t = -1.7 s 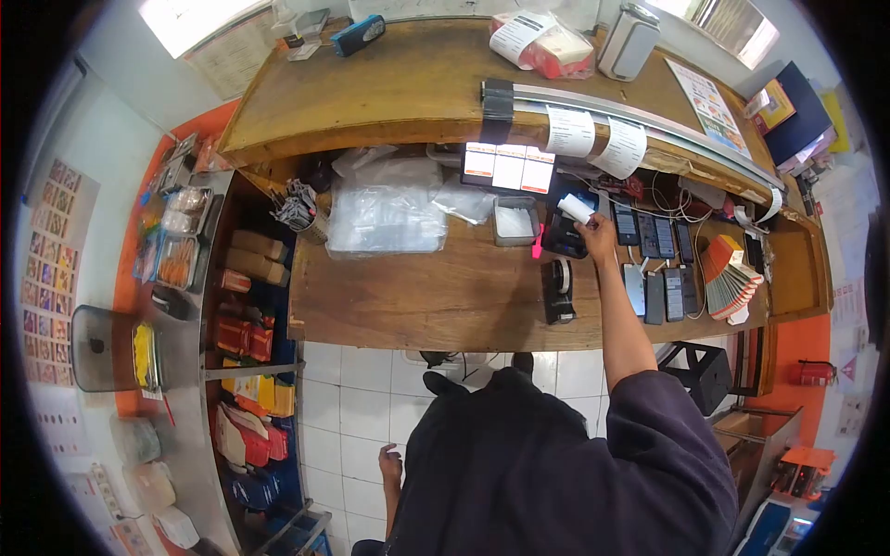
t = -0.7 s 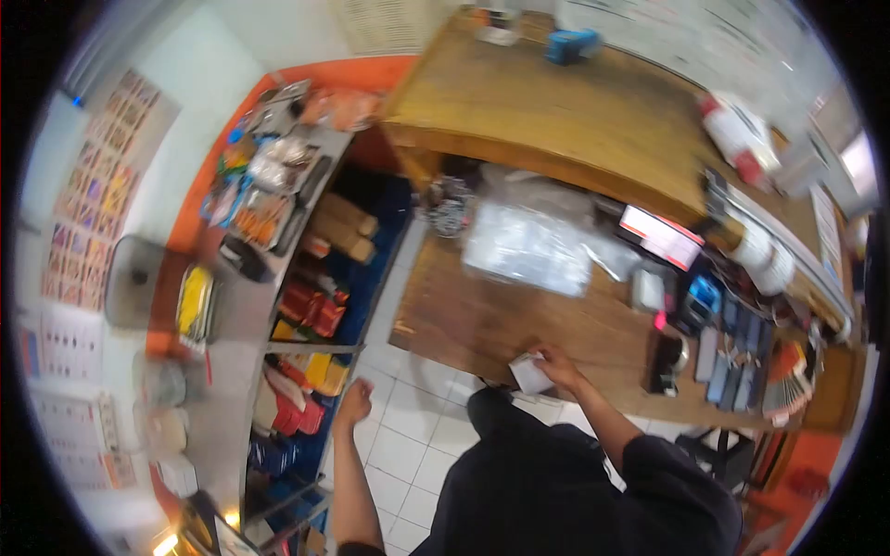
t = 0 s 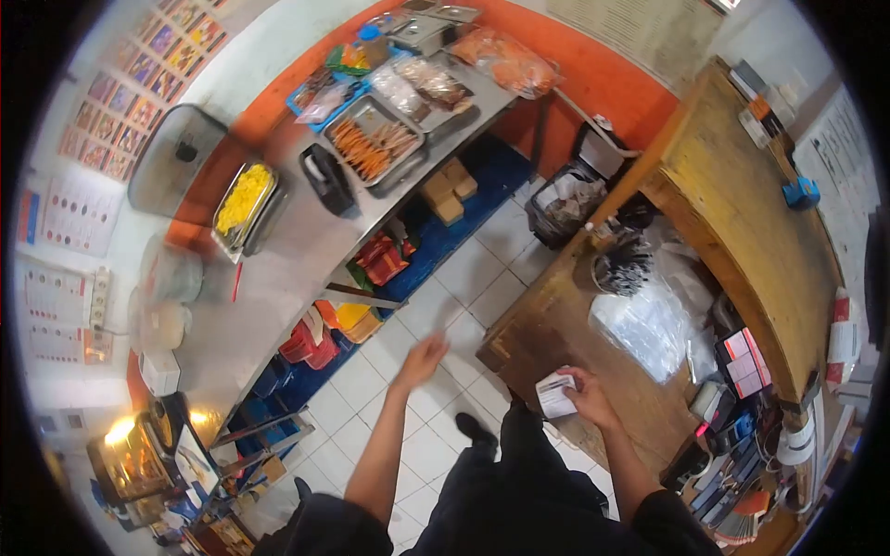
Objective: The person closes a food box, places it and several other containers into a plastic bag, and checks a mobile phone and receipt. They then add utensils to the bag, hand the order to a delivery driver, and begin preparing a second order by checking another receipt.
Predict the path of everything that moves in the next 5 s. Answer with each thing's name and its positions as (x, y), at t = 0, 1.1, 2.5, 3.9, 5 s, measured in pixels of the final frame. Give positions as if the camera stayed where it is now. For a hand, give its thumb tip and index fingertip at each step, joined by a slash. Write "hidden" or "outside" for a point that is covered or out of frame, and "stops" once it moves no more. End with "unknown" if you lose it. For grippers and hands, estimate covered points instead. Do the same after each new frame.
small white paper receipt: (556, 395) (217, 521) hidden hidden hidden
left hand: (442, 348)/(444, 336) (214, 523)/(208, 521) (117, 518)/(116, 517) (331, 436)/(331, 435) (627, 391)/(621, 367)
right hand: (562, 392)/(558, 376) (228, 521)/(224, 519) (190, 482)/(191, 478) outside (783, 469)/(792, 468)

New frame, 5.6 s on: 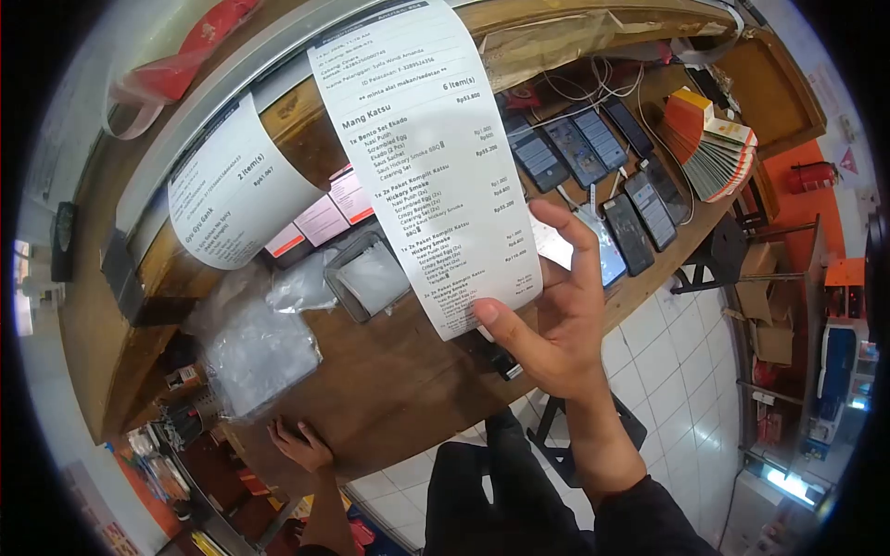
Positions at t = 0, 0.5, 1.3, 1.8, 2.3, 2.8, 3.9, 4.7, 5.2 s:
long printed order receipt: (428, 170) (432, 203) (441, 218) (440, 214) (439, 215) (440, 215) (373, 104) stops
left hand: (299, 423)/(279, 418) (299, 423)/(278, 418) (299, 423)/(279, 418) (300, 424)/(278, 418) (299, 424)/(279, 418) (299, 425)/(278, 419) (328, 529)/(320, 520) outside/(280, 555) (250, 535)/(256, 531)
right hand: (478, 308)/(529, 204) (487, 345)/(497, 266) (505, 376)/(521, 306) (507, 379)/(523, 314) (511, 381)/(526, 321) (519, 386)/(534, 329) outside (195, 521)/(191, 514) (194, 515)/(187, 503)

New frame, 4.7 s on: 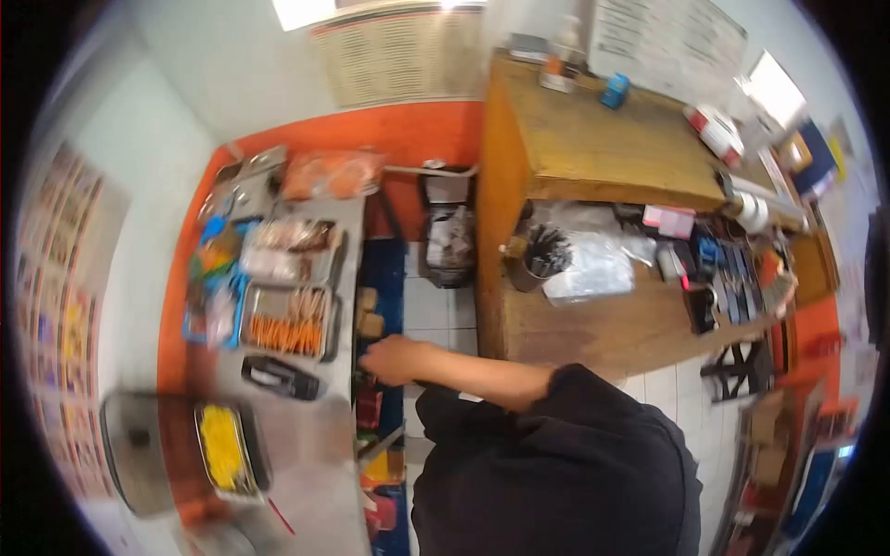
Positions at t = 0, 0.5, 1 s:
left hand: (405, 484)/(409, 481) (387, 443)/(389, 442) (376, 425)/(379, 427)
right hand: (386, 378)/(376, 367) (420, 364)/(408, 347) (358, 296)/(353, 285)

